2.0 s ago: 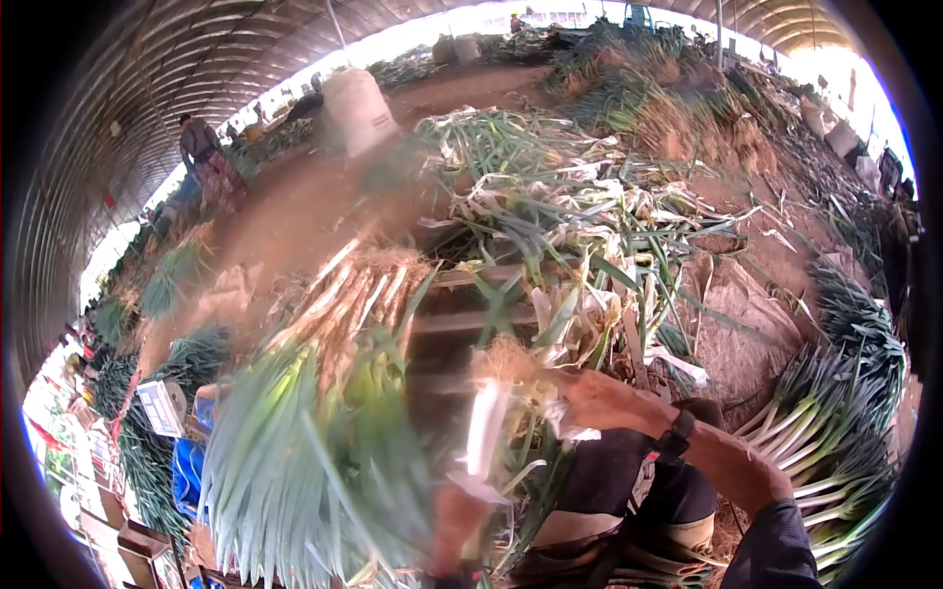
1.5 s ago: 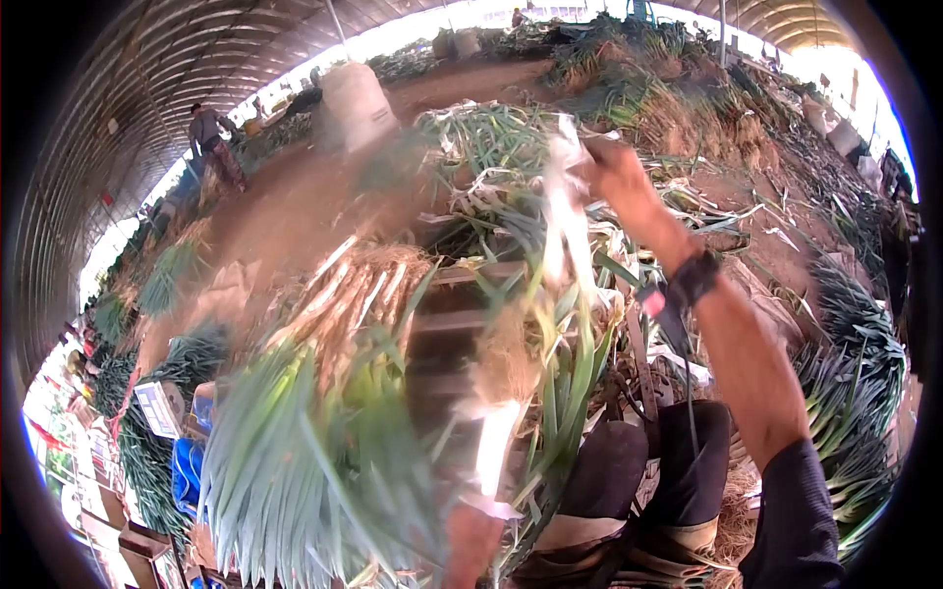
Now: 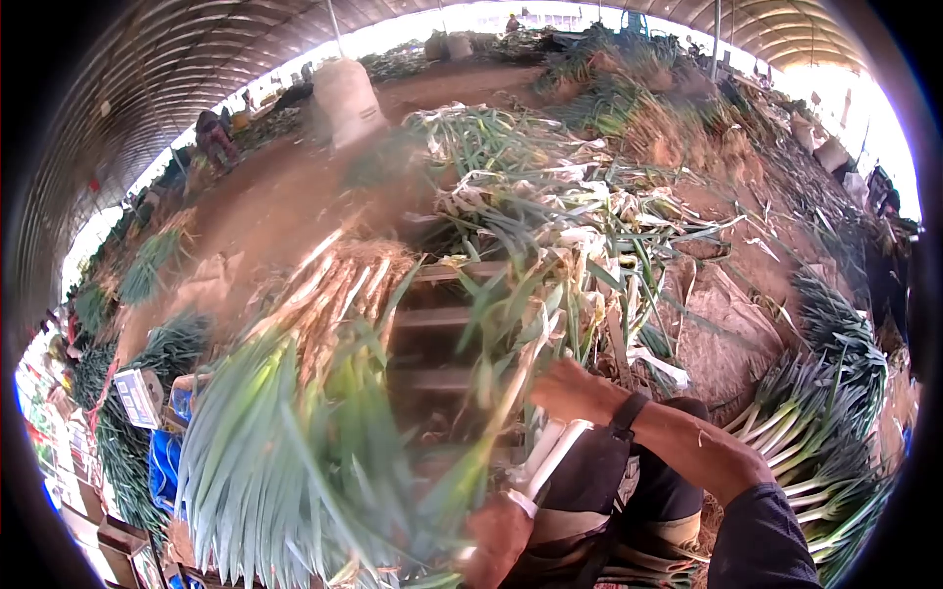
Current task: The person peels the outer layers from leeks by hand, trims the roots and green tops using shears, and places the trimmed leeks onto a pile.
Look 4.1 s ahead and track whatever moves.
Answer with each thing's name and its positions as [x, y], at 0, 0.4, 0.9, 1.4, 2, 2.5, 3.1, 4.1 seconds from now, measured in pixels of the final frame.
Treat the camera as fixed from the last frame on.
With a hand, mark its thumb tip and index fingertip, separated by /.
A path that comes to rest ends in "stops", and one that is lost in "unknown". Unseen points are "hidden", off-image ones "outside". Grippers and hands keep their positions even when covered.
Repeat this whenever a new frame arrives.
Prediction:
small bunch of leeks: [542, 464] [540, 441] [468, 422] [483, 415] [501, 403] [484, 420] [443, 425] [449, 435]
left hand: [533, 504]/[511, 483] [532, 502]/[510, 481] [478, 470]/[462, 467] [495, 460]/[476, 451] [510, 474]/[489, 457] [495, 462]/[471, 453] [460, 457]/[461, 453] [457, 475]/[463, 455]
right hand: [543, 412]/[555, 397] [583, 332]/[583, 327] [568, 378]/[560, 375] [518, 457]/[525, 445] [496, 457]/[485, 445] [557, 331]/[542, 302] [518, 441]/[490, 422] [495, 435]/[488, 427]

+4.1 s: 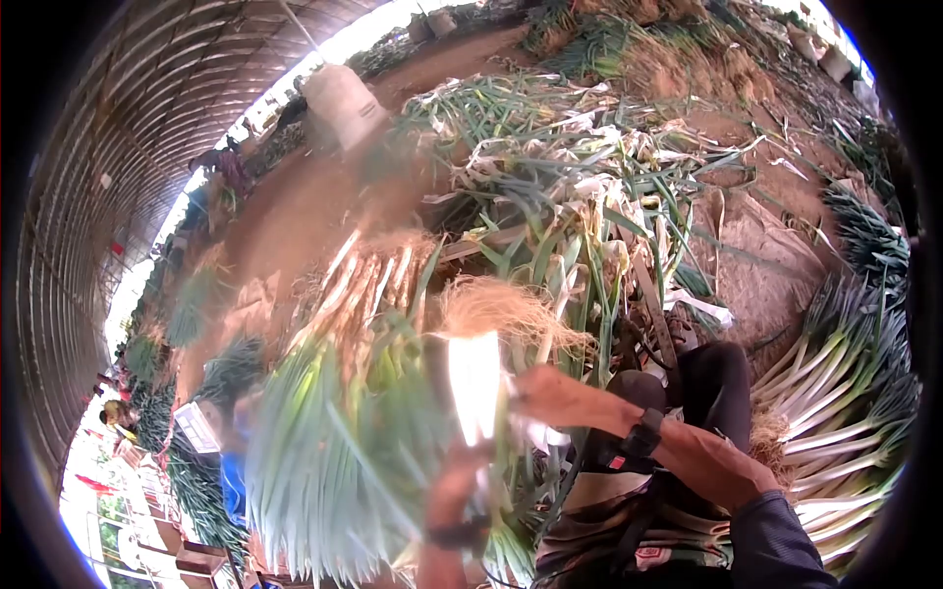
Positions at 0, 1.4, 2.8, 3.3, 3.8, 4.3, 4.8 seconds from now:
small bunch of leeks: [476, 409] [497, 408] [329, 378] [304, 392] [362, 366] [541, 344] [574, 366]
left hand: [486, 448]/[493, 428] [511, 449]/[518, 441] [358, 384]/[359, 386] [328, 399]/[340, 399] [393, 382]/[395, 381] [540, 398]/[530, 351] [543, 455]/[532, 439]
right hand: [518, 405]/[512, 397] [526, 344]/[523, 320] [565, 474]/[555, 473] [606, 330]/[604, 327] [542, 347]/[497, 323] [545, 333]/[534, 322] [586, 333]/[572, 325]

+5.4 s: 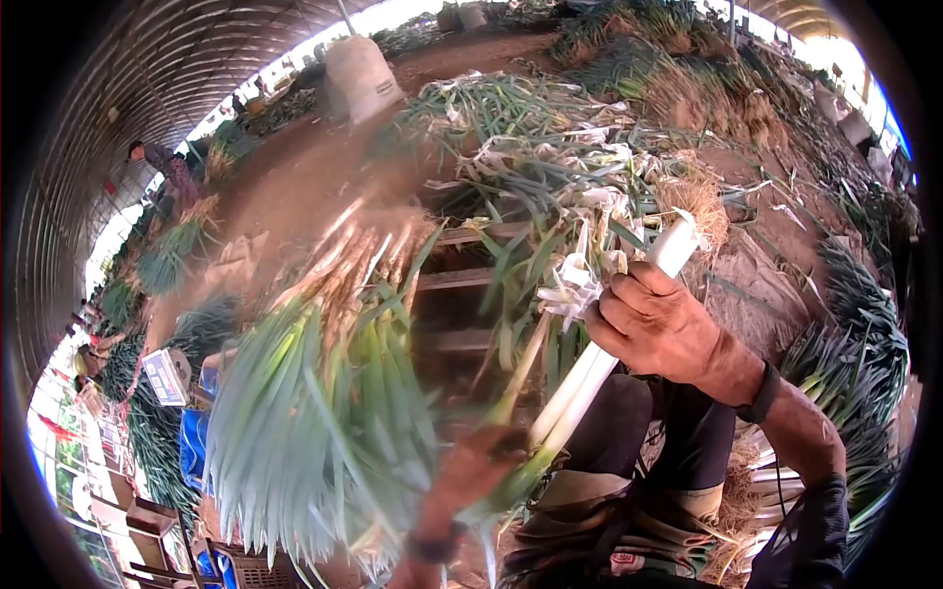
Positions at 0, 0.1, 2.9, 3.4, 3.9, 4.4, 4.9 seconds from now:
long leek with loose skin: [513, 389] [513, 389] [513, 389] [513, 389] [518, 377] [521, 368] [499, 342]
dark metal shears: hidden hidden hidden [675, 372] [655, 368] stops

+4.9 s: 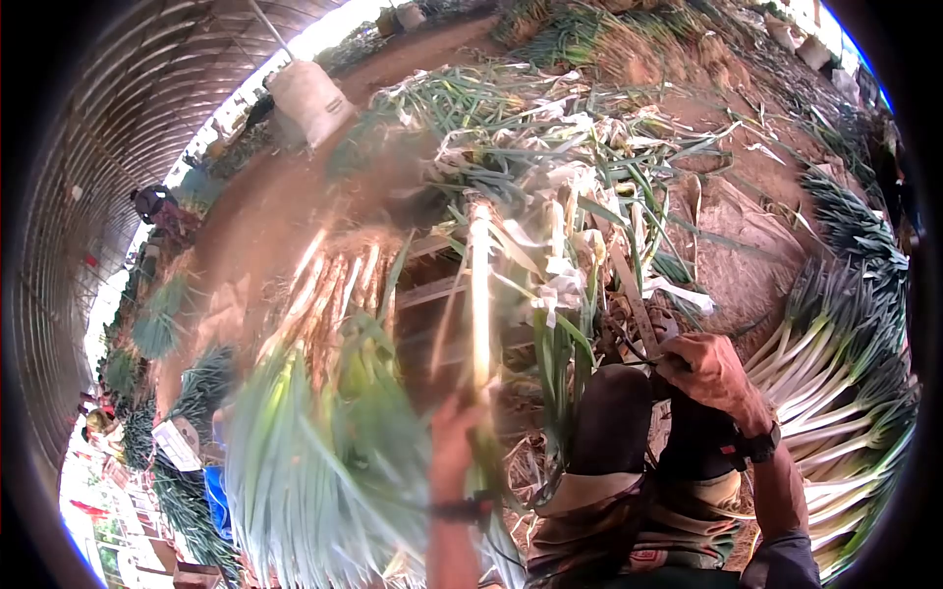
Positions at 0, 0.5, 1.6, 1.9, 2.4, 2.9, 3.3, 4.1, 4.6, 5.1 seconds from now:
long leek with loose skin: [482, 353] [480, 363] [475, 360] [485, 366] [445, 376] [470, 377] [470, 386] [445, 362] [439, 365] [431, 377]
dark metal shears: [644, 361] [630, 361] hidden hidden hidden hidden [627, 335] [636, 339] [555, 458] [569, 478]
left hand: [478, 408]/[479, 388] [467, 404]/[471, 394] [483, 398]/[482, 394] [490, 405]/[484, 395] [438, 402]/[463, 405] [466, 414]/[476, 404] [463, 409]/[484, 404] [444, 387]/[463, 386] [436, 389]/[452, 384] [425, 389]/[448, 386]
right hand: [669, 369]/[673, 355] [663, 386]/[648, 353] [501, 436]/[500, 420] [502, 440]/[507, 433] [515, 432]/[512, 419] [542, 356]/[536, 322] [642, 369]/[633, 342] [649, 376]/[640, 331] [578, 503]/[575, 433] [596, 513]/[583, 451]

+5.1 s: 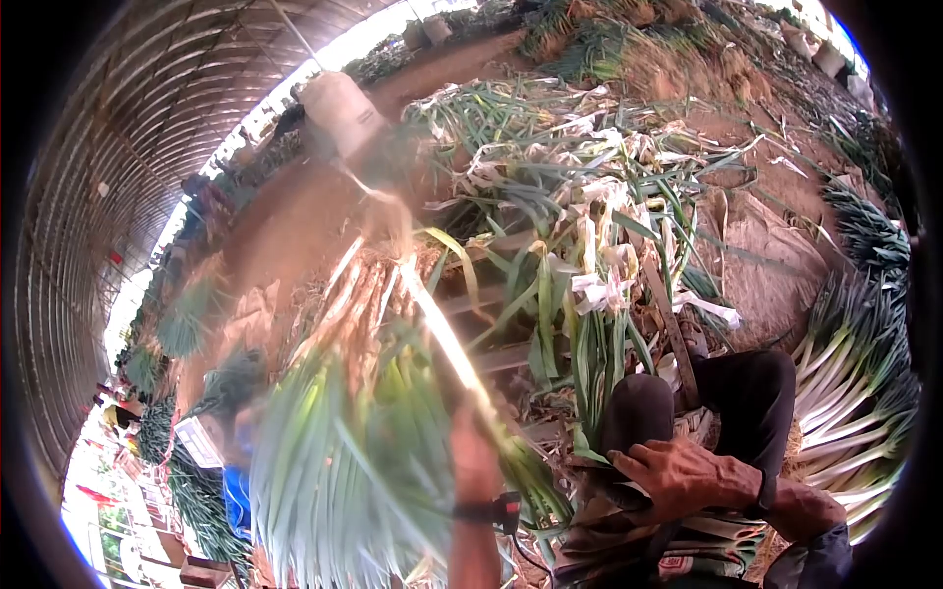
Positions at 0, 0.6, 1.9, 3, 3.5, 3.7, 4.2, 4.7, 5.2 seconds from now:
long leek with loose skin: [471, 383] [487, 374] [476, 389] [512, 395] [508, 388] [509, 390] [506, 389] [501, 402] [485, 404]
dark metal shears: [607, 480] [609, 491] [580, 481] [575, 444] [543, 415] [530, 397] [511, 376] [573, 426] [594, 459]
left hand: [468, 394]/[490, 391] [485, 387]/[500, 385] [473, 398]/[491, 395] [533, 428]/[521, 427] [530, 420]/[512, 410] [528, 420]/[509, 410] [535, 413]/[506, 406] [525, 421]/[495, 415] [514, 422]/[488, 416]
right hand: [631, 514]/[622, 454] [633, 523]/[622, 464] [597, 507]/[592, 445] [598, 472]/[603, 434] [567, 436]/[574, 407] [552, 416]/[560, 388] [530, 394]/[538, 376] [593, 456]/[597, 418] [623, 487]/[619, 438]

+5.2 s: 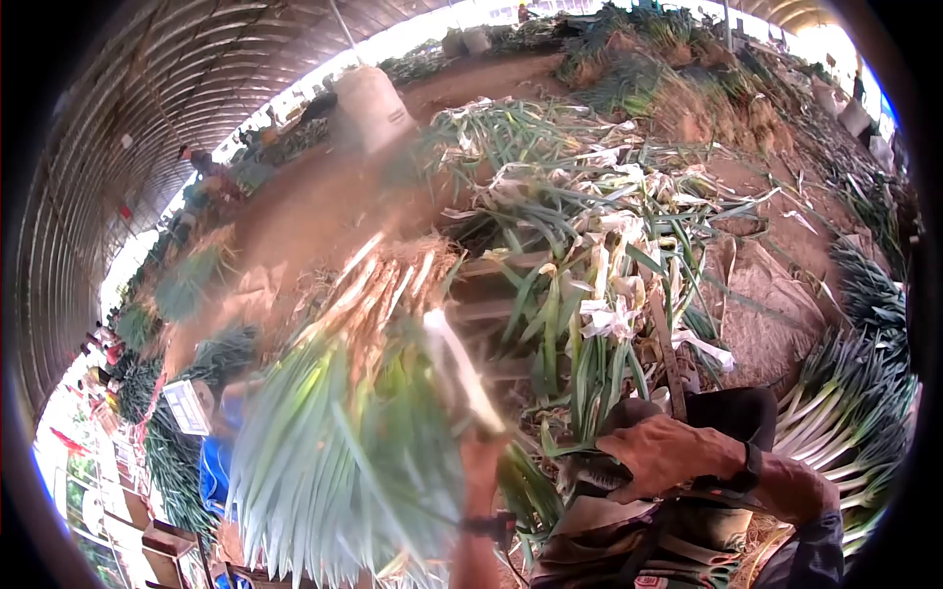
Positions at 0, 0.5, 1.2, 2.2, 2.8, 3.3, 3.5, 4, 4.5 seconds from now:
long leek with loose skin: [485, 409] [490, 411] [499, 411] [509, 397] [541, 382] [561, 392] [565, 394] [551, 384] [545, 371]
dark metal shears: [589, 468] [567, 452] [531, 409] [634, 369] hidden hidden hidden hidden hidden
left hand: [511, 430]/[485, 422] [491, 458]/[499, 429] [496, 457]/[493, 435] [516, 440]/[513, 426] [523, 436]/[522, 426] [538, 444]/[527, 419] [556, 440]/[554, 411] [552, 430]/[544, 409] [540, 427]/[532, 426]
right hand: [614, 497]/[614, 451] [589, 486]/[595, 444] [542, 438]/[556, 403] [638, 399]/[658, 374] [589, 378]/[568, 359] [572, 402]/[560, 395] [569, 393]/[561, 371] [573, 403]/[583, 409] [606, 355]/[630, 314]

